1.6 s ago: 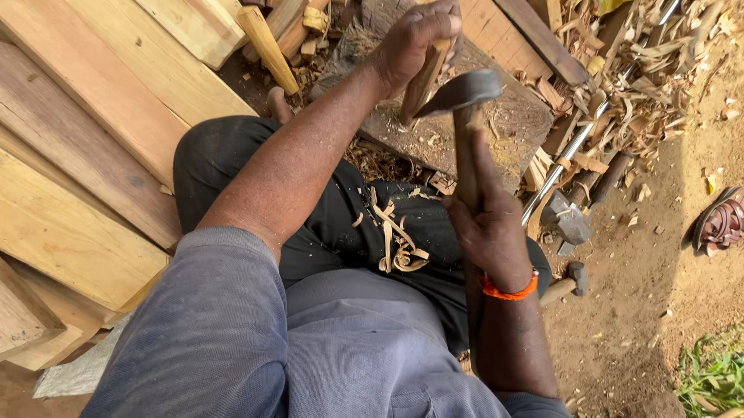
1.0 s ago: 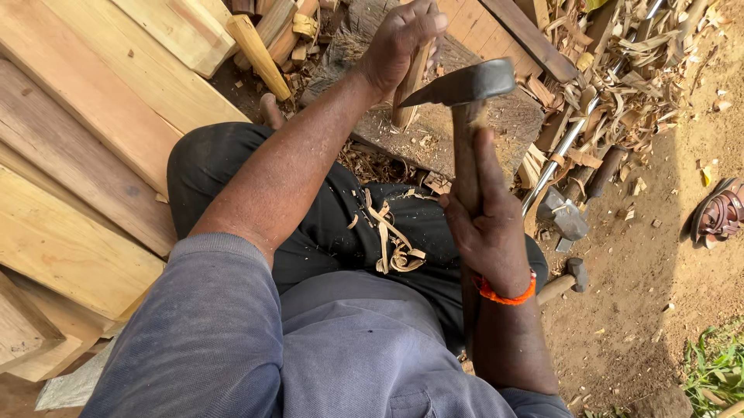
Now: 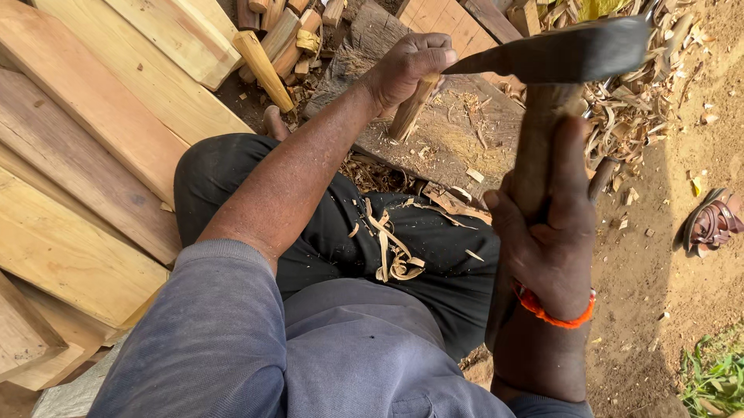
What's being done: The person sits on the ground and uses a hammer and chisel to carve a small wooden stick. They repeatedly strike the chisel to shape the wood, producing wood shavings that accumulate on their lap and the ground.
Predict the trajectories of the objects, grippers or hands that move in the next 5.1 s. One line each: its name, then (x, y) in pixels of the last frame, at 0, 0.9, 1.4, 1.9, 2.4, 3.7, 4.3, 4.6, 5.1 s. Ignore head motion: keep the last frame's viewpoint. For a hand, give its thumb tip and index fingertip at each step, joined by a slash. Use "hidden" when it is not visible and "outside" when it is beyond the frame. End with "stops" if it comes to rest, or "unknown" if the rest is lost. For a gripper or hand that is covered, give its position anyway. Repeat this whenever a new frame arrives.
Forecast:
adze with steel head and wooden handle: (539, 157) (484, 158) (478, 157) (467, 167) (446, 198) outside outside (552, 231) (546, 189)
short carved wooden stick: (413, 104) (410, 91) (407, 87) (398, 89) (421, 98) hidden hidden (528, 112) (418, 107)
left hand: (451, 63)/(437, 74) (446, 45)/(432, 56) (441, 38)/(429, 51) (431, 34)/(422, 49) (434, 14)/(435, 48) outside outside (592, 56)/(537, 82) (452, 54)/(440, 81)
right hand: (490, 201)/(565, 130) (460, 202)/(502, 135) (455, 201)/(500, 135) (447, 206)/(485, 143) (431, 225)/(460, 168) (570, 347)/(660, 354) (575, 365)/outside (515, 263)/(589, 215) (501, 225)/(576, 167)

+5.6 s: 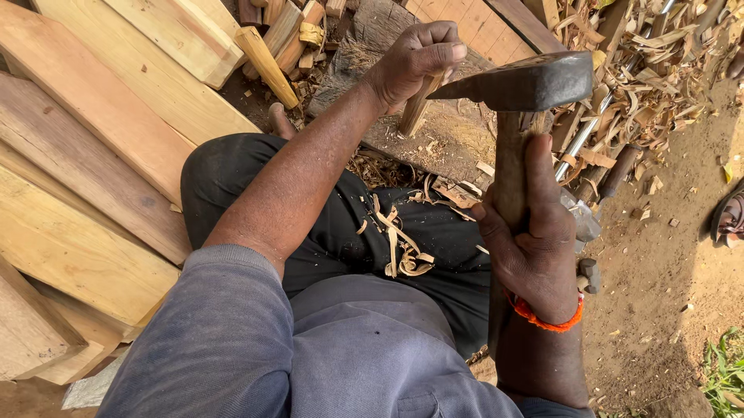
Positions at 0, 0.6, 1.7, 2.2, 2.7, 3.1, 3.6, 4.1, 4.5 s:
adze with steel head and wooden handle: (515, 174) (458, 168) (470, 170) (484, 172) (520, 155) (472, 158) (501, 157) (483, 159) (477, 154)
short carved wooden stick: (418, 100) (422, 96) (426, 85) (420, 92) (419, 93) (416, 90) (414, 90) (410, 86) (411, 80)
left hand: (461, 54)/(444, 63) (464, 56)/(445, 64) (457, 30)/(444, 40) (452, 25)/(445, 65) (454, 30)/(444, 64) (453, 27)/(444, 64) (447, 26)/(438, 60) (442, 18)/(434, 56) (443, 8)/(437, 45)
right hand: (479, 207)/(535, 135) (443, 201)/(472, 128) (449, 206)/(481, 142) (463, 212)/(502, 144) (485, 199)/(554, 123) (454, 197)/(494, 122) (472, 195)/(531, 124) (461, 204)/(507, 136) (461, 195)/(504, 125)

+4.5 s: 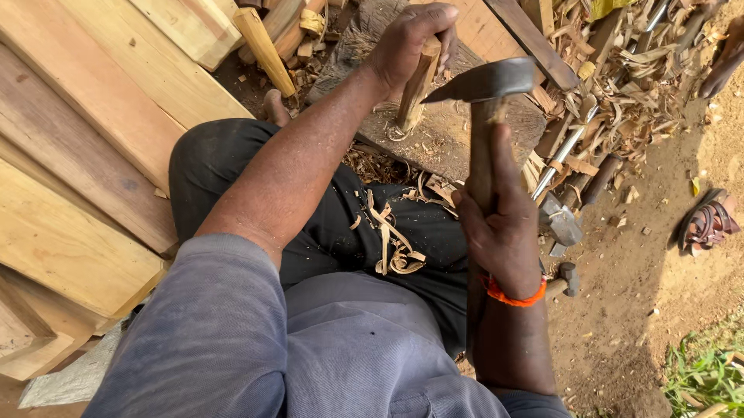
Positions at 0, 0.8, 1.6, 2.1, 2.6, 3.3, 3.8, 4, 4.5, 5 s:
adze with steel head and wooden handle: (482, 160) (445, 178) (478, 154) (466, 158) (472, 166) (517, 157) (513, 162) (443, 165) (450, 175) (513, 162)
left hand: (455, 19)/(445, 53) (450, 7)/(443, 47) (469, 36)/(450, 51) (465, 26)/(450, 45) (468, 24)/(451, 41) (456, 9)/(440, 34) (455, 12)/(436, 34) (456, 13)/(436, 29) (458, 3)/(436, 31) (467, 33)/(454, 53)
right hand: (465, 199)/(511, 133) (431, 205)/(457, 144) (461, 186)/(506, 108) (449, 186)/(487, 111) (457, 189)/(501, 118) (477, 202)/(544, 134) (476, 200)/(539, 137) (431, 195)/(460, 129) (438, 203)/(463, 144) (478, 212)/(535, 142)

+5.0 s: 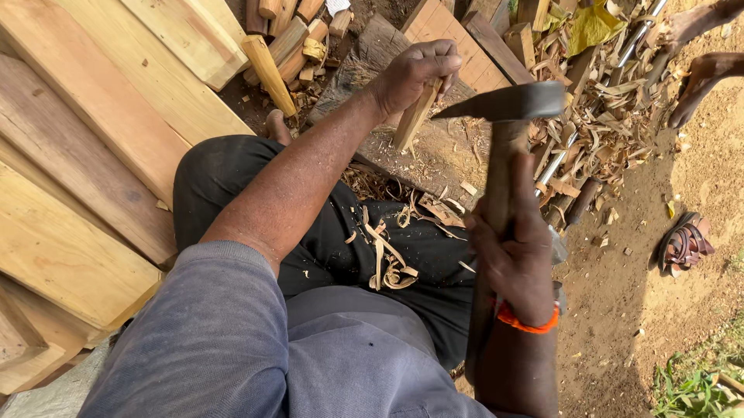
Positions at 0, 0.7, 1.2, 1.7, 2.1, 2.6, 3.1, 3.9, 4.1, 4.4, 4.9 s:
adze with steel head and wooden handle: (501, 180) (476, 179) (457, 176) (448, 180) (478, 180) (459, 187) (467, 182) (455, 169) (448, 177) (450, 173) (437, 180)
short carved wooden stick: (417, 114) (418, 122) (415, 115) (414, 109) (410, 107) (414, 105) (413, 105) stops
left hand: (455, 63)/(443, 81) (463, 75)/(449, 89) (461, 64)/(448, 77) (461, 61)/(445, 74) (455, 60)/(440, 74) (451, 49)/(437, 66) (447, 65)/(443, 67) (436, 63)/(434, 68) (440, 60)/(437, 64) (436, 62)/(434, 67) (433, 59)/(431, 62)
right hand: (470, 228)/(521, 162) (458, 213)/(500, 147) (448, 209)/(488, 141) (439, 208)/(471, 141) (450, 220)/(494, 154) (440, 221)/(472, 157) (446, 216)/(480, 147) (439, 210)/(473, 138) (430, 214)/(459, 149) (437, 212)/(471, 144) (426, 216)/(455, 150)

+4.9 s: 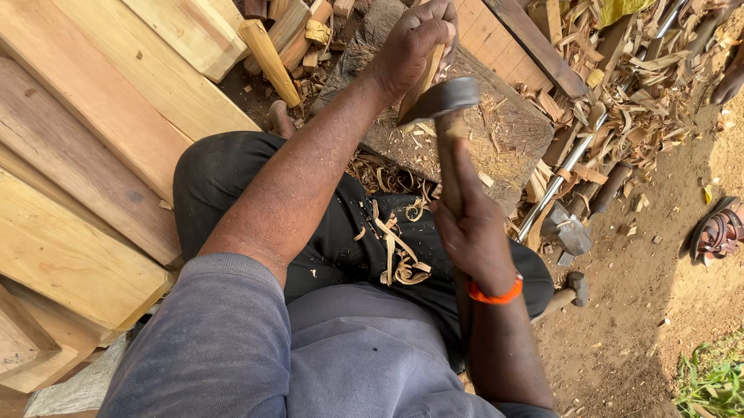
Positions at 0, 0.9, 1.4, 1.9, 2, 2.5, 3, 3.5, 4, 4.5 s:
adze with steel head and wooden handle: (451, 168) (466, 177) (463, 167) (460, 179) (496, 161) (525, 166) (466, 178) (500, 163) (462, 163) (455, 171)
short carved wooden stick: (421, 84) (424, 94) (419, 99) (427, 100) (425, 91) (423, 101) (420, 89) (421, 104) (421, 91) (423, 94)
left hand: (449, 36)/(446, 39) (459, 41)/(452, 51) (464, 53)/(454, 60) (470, 49)/(458, 55) (469, 51)/(457, 54) (469, 57)/(454, 62) (450, 12)/(448, 46) (469, 47)/(452, 67) (470, 45)/(453, 65) (470, 31)/(453, 58)
right hand: (438, 206)/(470, 137) (450, 217)/(479, 152) (451, 203)/(482, 129) (440, 207)/(472, 139) (469, 207)/(519, 141) (486, 207)/(552, 143) (449, 214)/(482, 155) (465, 200)/(517, 127) (454, 195)/(494, 121) (450, 198)/(486, 130)

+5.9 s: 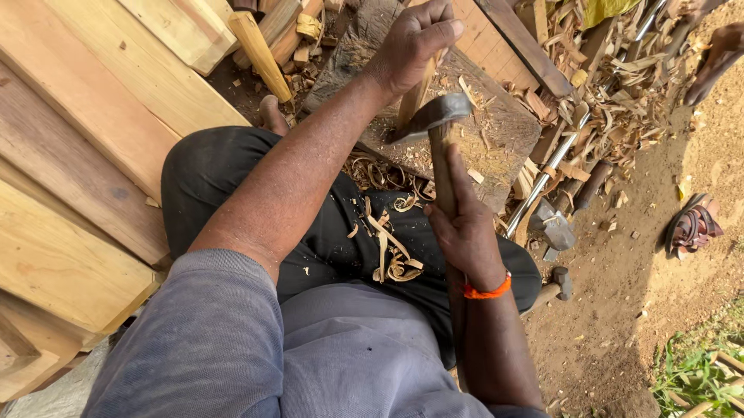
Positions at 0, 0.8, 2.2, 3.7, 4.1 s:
adze with steel head and wooden handle: (444, 172) (529, 179) (480, 180) (500, 232) (495, 231)
short carved wooden stick: (416, 93) (419, 87) (412, 93) (421, 59) (421, 59)
left hand: (465, 29)/(444, 43) (452, 15)/(440, 56) (454, 33)/(433, 52) (476, 171)/(501, 145) (396, 199)/(409, 176)
right hand: (431, 205)/(459, 138) (487, 217)/(553, 156) (455, 218)/(494, 157) (494, 235)/(521, 195) (489, 230)/(518, 190)

